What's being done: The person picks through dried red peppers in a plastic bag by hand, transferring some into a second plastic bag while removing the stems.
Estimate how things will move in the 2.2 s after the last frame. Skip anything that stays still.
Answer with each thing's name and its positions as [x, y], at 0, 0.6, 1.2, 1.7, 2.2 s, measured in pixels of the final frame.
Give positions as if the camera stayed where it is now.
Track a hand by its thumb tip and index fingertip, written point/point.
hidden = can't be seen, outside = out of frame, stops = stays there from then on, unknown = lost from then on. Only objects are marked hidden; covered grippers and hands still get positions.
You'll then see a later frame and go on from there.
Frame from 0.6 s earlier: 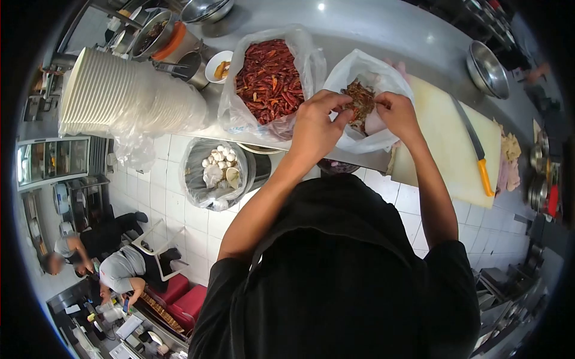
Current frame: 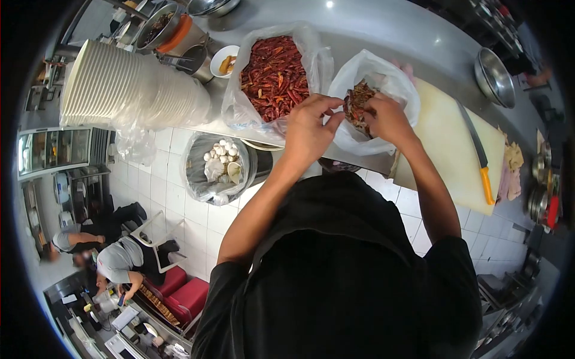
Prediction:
small dried red pepper: hidden hidden [365, 116] [354, 117] [275, 89]
left hand: [342, 116]/[342, 103] [295, 91]/[293, 84] [314, 103]/[312, 92] [351, 121]/[352, 119] [273, 76]/[275, 76]
right hand: [367, 115]/[367, 111] [361, 122]/[360, 115] [368, 121]/[364, 115] [357, 128]/[354, 120] [373, 124]/[365, 122]

